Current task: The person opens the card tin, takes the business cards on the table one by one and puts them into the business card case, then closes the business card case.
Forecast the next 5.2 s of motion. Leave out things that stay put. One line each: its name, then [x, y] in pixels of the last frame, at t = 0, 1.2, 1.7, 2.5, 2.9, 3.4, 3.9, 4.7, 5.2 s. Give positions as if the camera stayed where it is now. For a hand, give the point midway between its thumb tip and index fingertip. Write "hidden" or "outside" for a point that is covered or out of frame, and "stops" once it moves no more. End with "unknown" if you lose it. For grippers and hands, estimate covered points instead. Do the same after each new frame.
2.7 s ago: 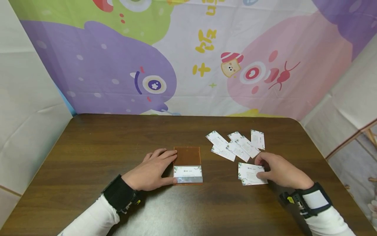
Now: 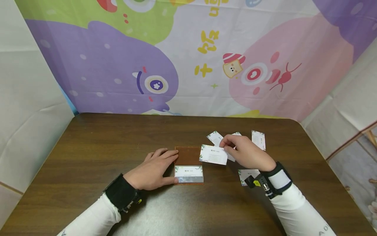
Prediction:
white business card with leaf print: [213, 155] [190, 159] [189, 163] [189, 171] stops
right hand: [220, 147] [196, 149] [193, 153] [194, 160] [194, 162] [193, 163] [197, 161] [213, 160] [225, 161]

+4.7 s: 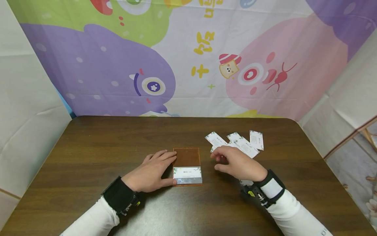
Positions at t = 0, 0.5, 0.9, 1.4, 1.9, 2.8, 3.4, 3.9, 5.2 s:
white business card with leaf print: [254, 176] [254, 176] [254, 176] [251, 177] [250, 175] [250, 173] [241, 166] [230, 158] [204, 152]
right hand: [211, 161] [223, 161] [233, 164] [245, 169] [248, 172] [250, 168] [244, 162] [235, 156] [210, 147]

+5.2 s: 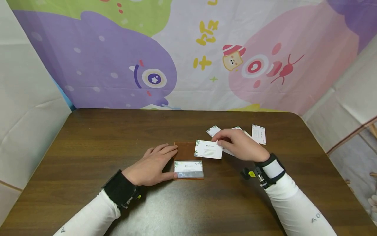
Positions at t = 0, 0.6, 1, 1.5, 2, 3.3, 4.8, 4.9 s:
white business card with leaf print: [209, 149] [196, 151] [191, 154] [188, 158] [188, 162] [188, 167] stops
right hand: [212, 142] [200, 143] [194, 145] [192, 147] [191, 152] [192, 159] [217, 141] [220, 140]

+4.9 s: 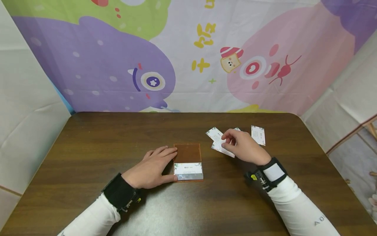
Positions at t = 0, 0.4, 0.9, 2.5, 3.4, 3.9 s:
right hand: [219, 141] [233, 134] [246, 131] [256, 135] [254, 133] [255, 128]

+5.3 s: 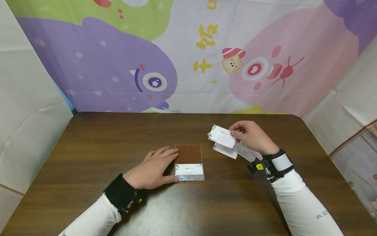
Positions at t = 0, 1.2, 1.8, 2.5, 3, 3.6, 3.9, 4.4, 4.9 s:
white business card with leaf print: [223, 136] [196, 151] [190, 158] [190, 162] [190, 168] stops
right hand: [226, 132] [200, 143] [193, 149] [193, 153] [193, 159] [193, 162] [193, 163] [200, 156] [217, 147]

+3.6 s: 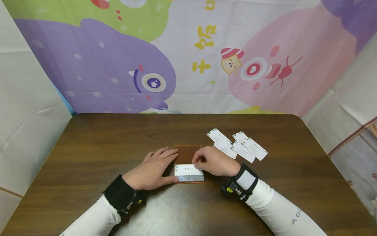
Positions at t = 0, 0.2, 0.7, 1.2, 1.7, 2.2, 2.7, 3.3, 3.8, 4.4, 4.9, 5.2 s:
white business card with leaf print: [256, 149] [256, 149] [256, 149] [256, 149] [254, 148] [253, 147] [255, 148] [255, 149] [255, 148] [252, 144] [245, 142] [239, 141]
right hand: [192, 163] [193, 163] [200, 156] [216, 147] [233, 142] [246, 145] [253, 149] [254, 153] [258, 148] [258, 141] [250, 138] [245, 137]

